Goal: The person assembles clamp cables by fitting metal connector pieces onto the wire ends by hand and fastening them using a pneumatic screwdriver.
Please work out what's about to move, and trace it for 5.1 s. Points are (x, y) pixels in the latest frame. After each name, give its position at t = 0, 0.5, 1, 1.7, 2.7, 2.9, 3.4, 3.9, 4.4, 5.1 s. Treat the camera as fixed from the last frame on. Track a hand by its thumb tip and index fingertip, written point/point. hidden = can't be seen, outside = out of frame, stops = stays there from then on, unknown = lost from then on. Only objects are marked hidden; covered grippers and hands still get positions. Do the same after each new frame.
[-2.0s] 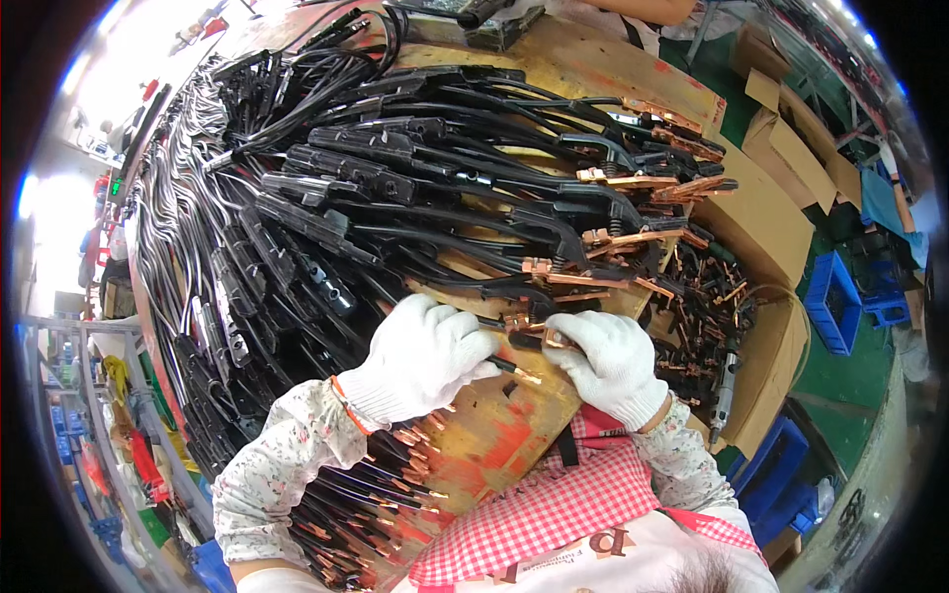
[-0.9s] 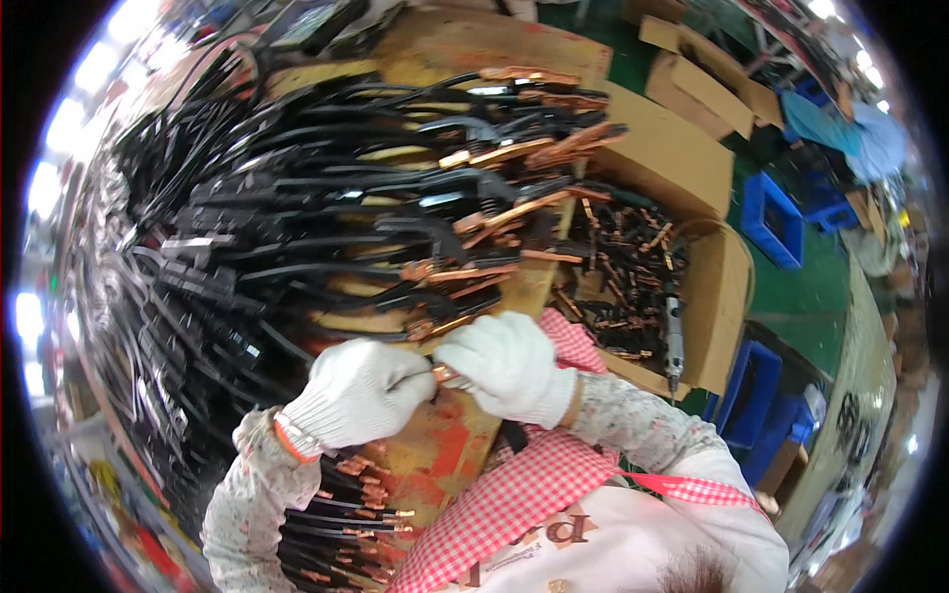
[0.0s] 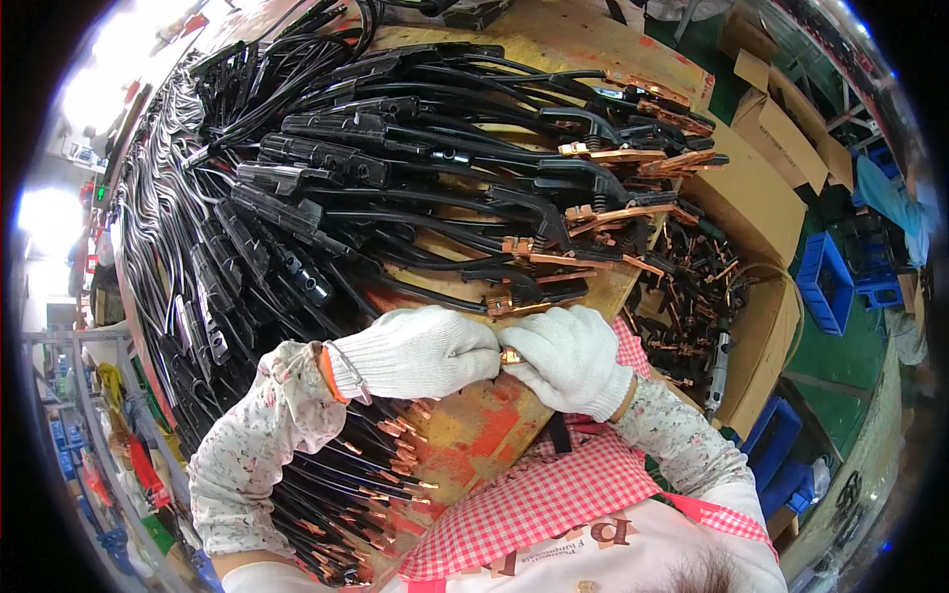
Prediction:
silver and green pneumatic screwdriver: (718, 368) (718, 368) (718, 368) (722, 348) (725, 327) (668, 335) (602, 344) (764, 343) (736, 338) (711, 355)
copper and black clamp: (513, 356) (511, 353) (508, 352) (552, 351) (533, 338) (531, 338) (527, 339) (545, 346) (595, 305) (533, 308)
black cable with handle sleeve: (356, 298) (359, 301) (357, 298) (365, 298) (373, 297) (374, 300) (380, 306) (377, 300) (400, 268) (411, 298)
left hand: (488, 364)/(476, 370) (492, 364)/(480, 362) (475, 375)/(457, 366) (507, 369)/(516, 329) (525, 352)/(502, 335) (525, 351)/(502, 335) (523, 356)/(510, 334) (525, 355)/(503, 337) (523, 334)/(542, 286) (470, 422)/(487, 387)
right hand: (506, 371)/(504, 337) (507, 369)/(501, 334) (503, 372)/(497, 337) (710, 346)/(731, 337) (690, 347)/(670, 245) (620, 355)/(619, 300) (629, 390)/(628, 325) (702, 319)/(658, 264) (712, 359)/(732, 354) (656, 304)/(659, 283)

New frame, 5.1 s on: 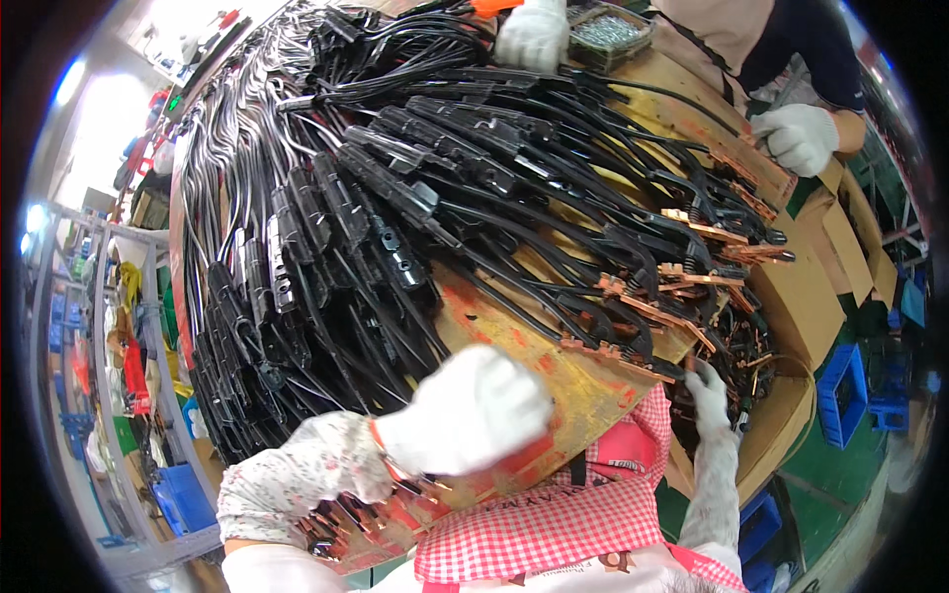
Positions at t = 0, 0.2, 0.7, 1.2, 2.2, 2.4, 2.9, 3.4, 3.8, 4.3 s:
silver and green pneumatic screwdriver: (744, 415) (744, 415) (744, 415) (744, 415) (744, 415) (744, 415) (744, 415) (742, 429) (781, 403) (614, 389)
copper and black clamp: hidden (734, 406) (604, 360) (581, 396) (526, 375) (524, 370) (512, 367) (548, 385) (556, 368) (534, 360)
black cable with handle sleeve: (430, 334) (424, 311) (426, 307) (429, 301) (423, 310) (424, 311) (429, 308) (429, 308) (426, 304) (434, 311)
left hand: (510, 435)/(538, 407) (449, 392)/(446, 372) (456, 363)/(454, 351) (500, 354)/(492, 339) (507, 376)/(504, 376) (505, 375)/(506, 368) (494, 383)/(481, 370) (519, 388)/(529, 357) (527, 371)/(533, 341) (523, 372)/(504, 350)
right hand: (689, 374)/(696, 355) (764, 415)/(753, 372) (595, 377)/(602, 351) (573, 413)/(587, 383) (528, 394)/(530, 363) (521, 391)/(527, 358) (510, 389)/(518, 360) (723, 440)/(747, 434) (793, 409)/(781, 368) (603, 370)/(641, 293)

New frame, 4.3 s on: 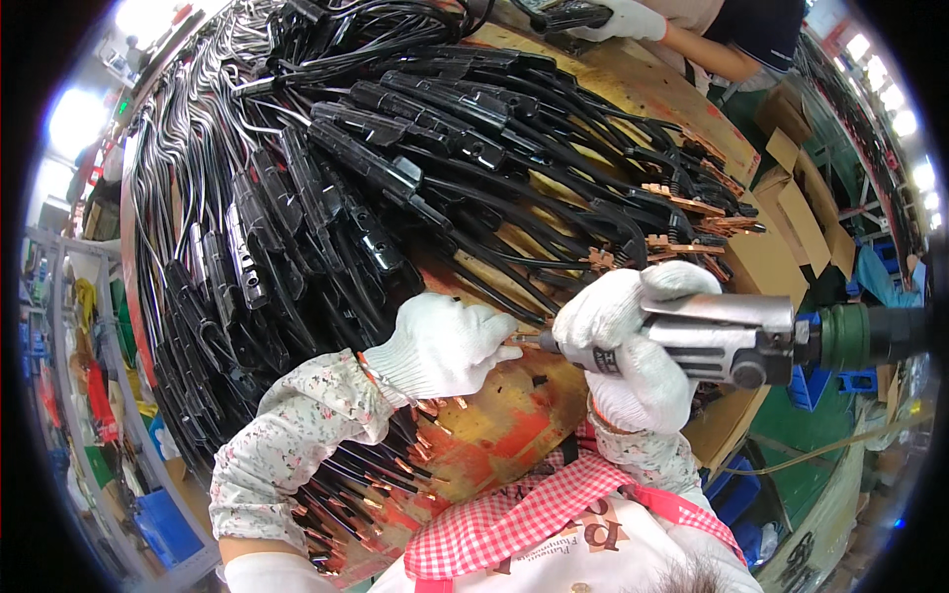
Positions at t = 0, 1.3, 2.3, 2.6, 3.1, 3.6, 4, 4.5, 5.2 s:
silver and green pneumatic screwdriver: (734, 338) (697, 401) (720, 363) (713, 398) stops
copper and black clamp: (528, 339) (548, 347) (582, 337) (599, 313) stops
copper and black clamp: hidden hidden hidden hidden (753, 340) (578, 385) (561, 382) (545, 373) (532, 357)
black cable with handle sleeve: (411, 298) (418, 297) (481, 256) (506, 279) stops
black cable with handle sleeve: hidden hidden hidden hidden (408, 328) (395, 296) (419, 287) (417, 294) (397, 292)
left hand: (510, 354)/(488, 333) (518, 363)/(504, 340) (539, 319)/(550, 287) (578, 388)/(599, 336) (404, 369)/(400, 340) (421, 342)/(423, 329) (502, 373)/(517, 353) (514, 374)/(516, 363) (486, 367)/(484, 345)
right hand: (630, 340)/(655, 262) (589, 419)/(618, 354) (698, 355)/(725, 345) (658, 325)/(659, 324) (764, 342)/(749, 314) (576, 375)/(559, 352) (553, 394)/(565, 361) (535, 388)/(544, 358) (523, 372)/(526, 339)

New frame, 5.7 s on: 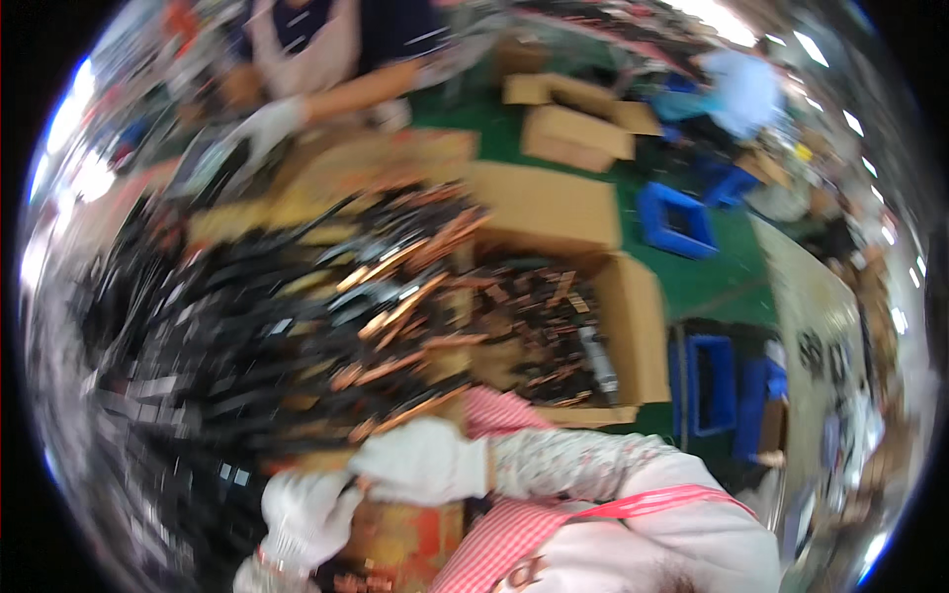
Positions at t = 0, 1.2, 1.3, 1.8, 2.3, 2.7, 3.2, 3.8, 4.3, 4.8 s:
silver and green pneumatic screwdriver: (596, 357) (525, 302) (495, 337) (469, 438) (455, 497) (453, 452) (600, 338) (595, 356) stops
copper and black clamp: (360, 482) (399, 452) (403, 451) (395, 457) (397, 456) (397, 455) (393, 407) (402, 416) stops
copper and black clamp: hidden hidden hidden hidden hidden hidden hidden hidden (561, 362) (417, 467)
black cable with handle sleeve: (259, 474) (271, 487) (273, 487) (284, 484) (291, 479) (285, 479) (249, 422) (309, 448) stops
black cable with handle sleeve: hidden hidden hidden hidden hidden hidden hidden (286, 498) (270, 490) (263, 504)
left hand: (355, 492)/(348, 482) (385, 479)/(368, 457) (384, 479)/(366, 464) (392, 474)/(365, 476) (395, 474)/(371, 470) (393, 475)/(373, 463) (379, 442)/(354, 417) (414, 496)/(403, 466) (329, 501)/(327, 495) (378, 499)/(370, 479)
right hand: (376, 492)/(374, 472) (552, 320)/(480, 282) (466, 385)/(430, 322) (387, 471)/(392, 425) (403, 525)/(387, 480) (396, 476)/(396, 432) (587, 352)/(598, 344) (467, 369)/(474, 363) (571, 340)/(544, 350) (421, 486)/(413, 460)

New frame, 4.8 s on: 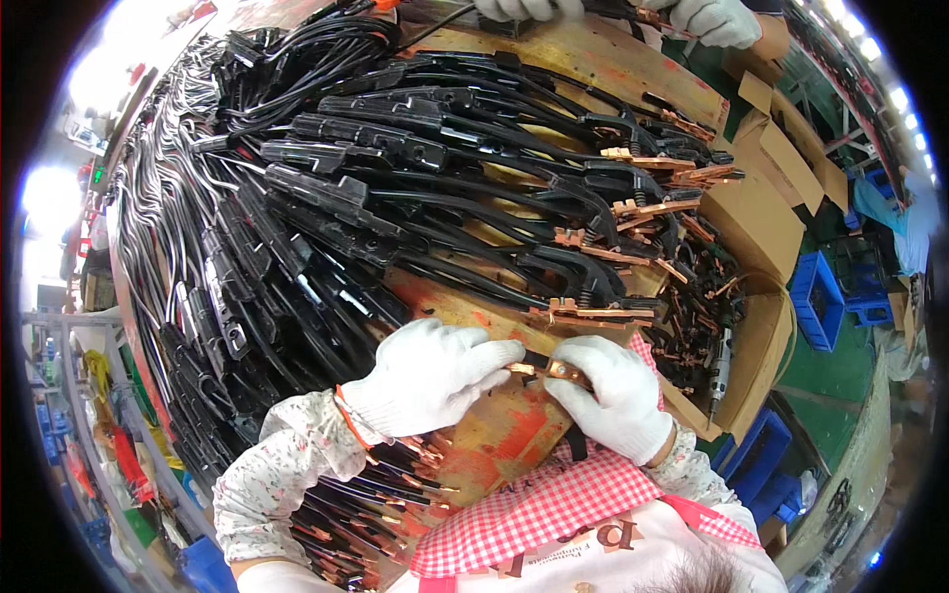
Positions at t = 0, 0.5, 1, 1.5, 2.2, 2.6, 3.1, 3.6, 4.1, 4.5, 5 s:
silver and green pneumatic screwdriver: (722, 362) (722, 362) (722, 362) (722, 362) (715, 356) (712, 353) (799, 301) (734, 337) (732, 366) (742, 381) (742, 310)
copper and black clamp: (558, 368) (532, 380) (519, 378) (512, 373) (555, 368) (534, 368) (557, 348) (535, 346) (540, 350) (546, 346) (566, 342)
black cable with handle sleeve: (389, 326) (385, 331) (384, 332) (381, 319) (382, 309) (377, 311) (386, 314) (392, 323) (404, 328) (407, 325) (416, 315)
left hand: (500, 380)/(505, 355) (497, 388)/(491, 384) (498, 382)/(481, 393) (479, 391)/(477, 374) (501, 389)/(494, 352) (494, 393)/(497, 353) (522, 367)/(518, 336) (523, 361)/(499, 348) (526, 365)/(499, 356) (518, 365)/(508, 343) (528, 360)/(533, 338)
right hand: (548, 388)/(559, 359) (529, 397)/(535, 366) (523, 391)/(518, 359) (514, 388)/(509, 358) (644, 365)/(656, 335) (701, 361)/(710, 361) (811, 315)/(777, 268) (639, 355)/(636, 291) (614, 383)/(626, 329) (627, 399)/(635, 341) (742, 302)/(732, 307)

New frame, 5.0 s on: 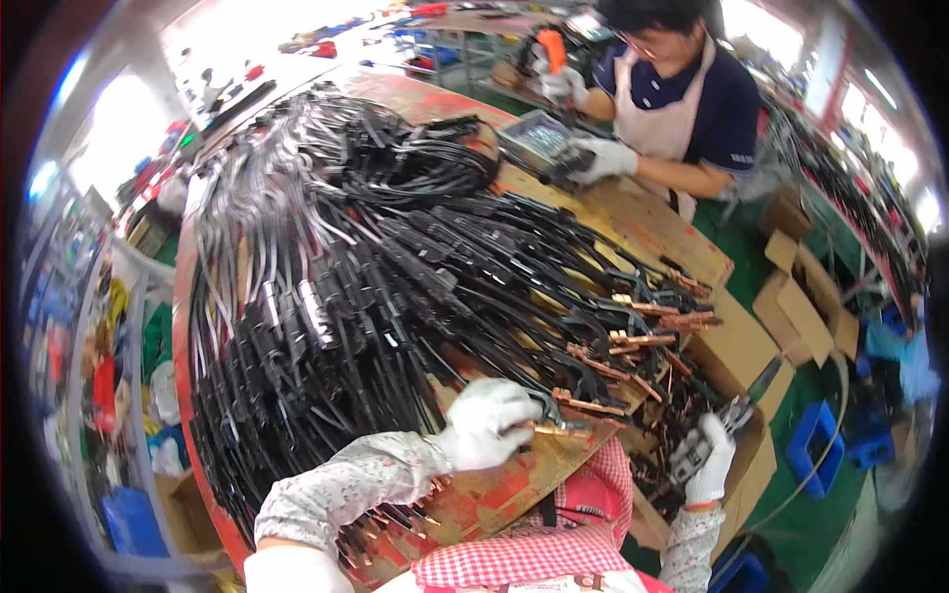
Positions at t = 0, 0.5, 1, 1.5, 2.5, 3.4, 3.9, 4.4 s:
silver and green pneumatic screwdriver: (715, 430) (675, 479) stops
black cable with handle sleeve: (449, 378) (468, 398) stops
left hand: (525, 434)/(533, 416) (438, 403)/(439, 378) (212, 516)/(216, 525) (218, 533)/(234, 545) (214, 532)/(229, 541) (211, 511)/(212, 511) (220, 491)/(218, 490) (209, 433)/(205, 425)
right hand: (713, 421)/(705, 426) (723, 400)/(726, 403) (509, 502)/(491, 486) (594, 515)/(582, 504) (593, 487)/(597, 478) (569, 533)/(568, 522) (536, 519)/(530, 509) (556, 511)/(548, 508)

